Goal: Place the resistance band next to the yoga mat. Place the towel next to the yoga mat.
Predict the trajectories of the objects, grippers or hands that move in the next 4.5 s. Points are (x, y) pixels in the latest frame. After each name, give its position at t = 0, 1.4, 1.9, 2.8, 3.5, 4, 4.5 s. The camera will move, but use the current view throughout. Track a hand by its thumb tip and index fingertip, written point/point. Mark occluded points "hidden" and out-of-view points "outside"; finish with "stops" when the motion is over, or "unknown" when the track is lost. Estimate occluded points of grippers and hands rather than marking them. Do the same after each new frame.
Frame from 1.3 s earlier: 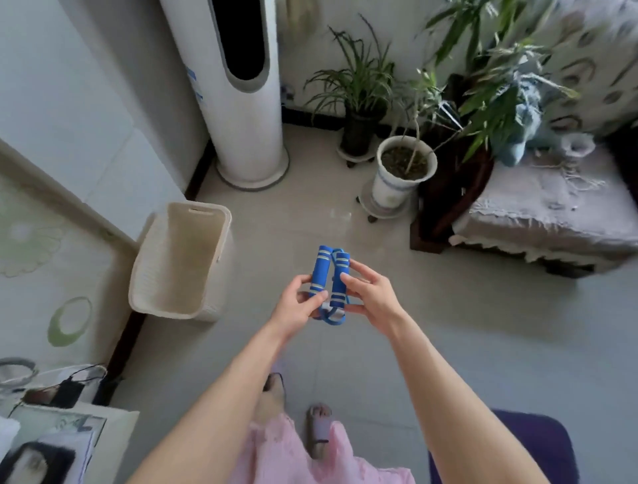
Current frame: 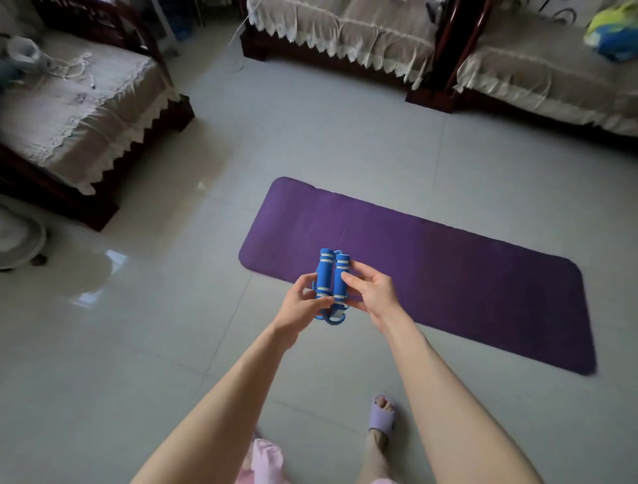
blue resistance band: (333, 284) (299, 276) (299, 296) (294, 307) stops
left hand: (335, 301)/(327, 279) (302, 278)/(290, 279) (300, 301)/(292, 303) (293, 316)/(289, 316) (298, 315)/(293, 320) (287, 327)/(278, 335) (263, 477)/outside
right hand: (342, 275)/(341, 260) (315, 264)/(311, 263) (308, 282)/(305, 282) (301, 293)/(300, 292) (304, 287)/(303, 285) (284, 293)/(279, 290) (232, 423)/(222, 420)

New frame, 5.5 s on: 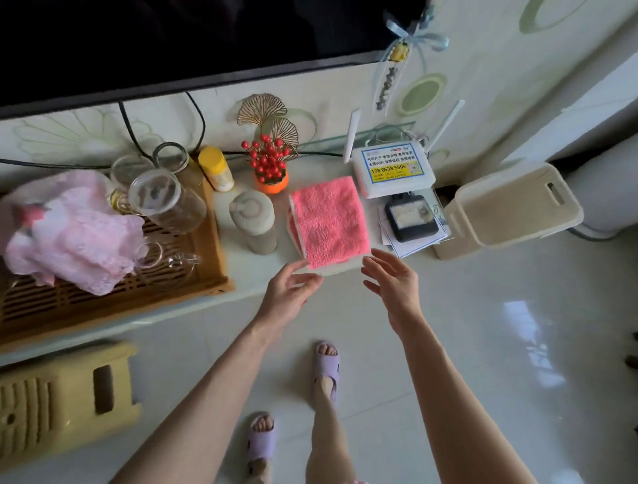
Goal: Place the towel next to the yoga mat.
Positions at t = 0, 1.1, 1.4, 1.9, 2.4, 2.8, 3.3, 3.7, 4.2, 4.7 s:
folded pink towel: (328, 222) (327, 213) (348, 224) (451, 317) outside outside outside outside outside outside
left hand: (322, 275)/(314, 259) (325, 214)/(316, 217) (341, 228)/(338, 228) (440, 320)/(428, 308) outside outside outside outside outside/(456, 477) outside
right hand: (364, 259)/(367, 251) (335, 206)/(338, 197) (359, 210)/(353, 215) (461, 302)/(447, 302) outside outside outside outside outside outside

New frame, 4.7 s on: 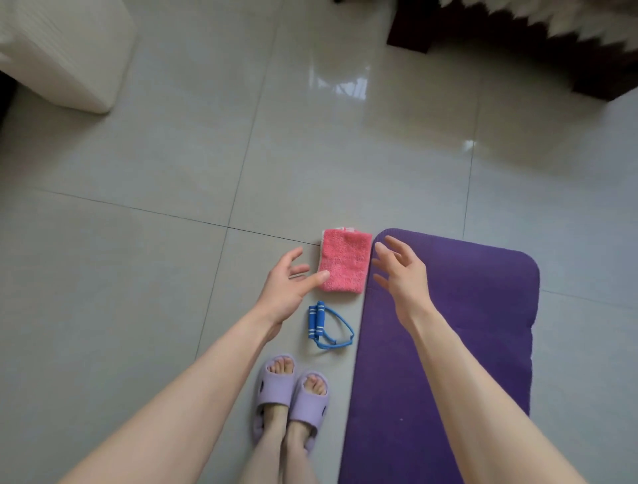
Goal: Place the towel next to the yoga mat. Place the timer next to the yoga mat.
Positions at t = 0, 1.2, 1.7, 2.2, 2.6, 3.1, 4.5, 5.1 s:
grey bottle with round lid (timer): outside outside outside outside outside outside (221, 191) (309, 232)

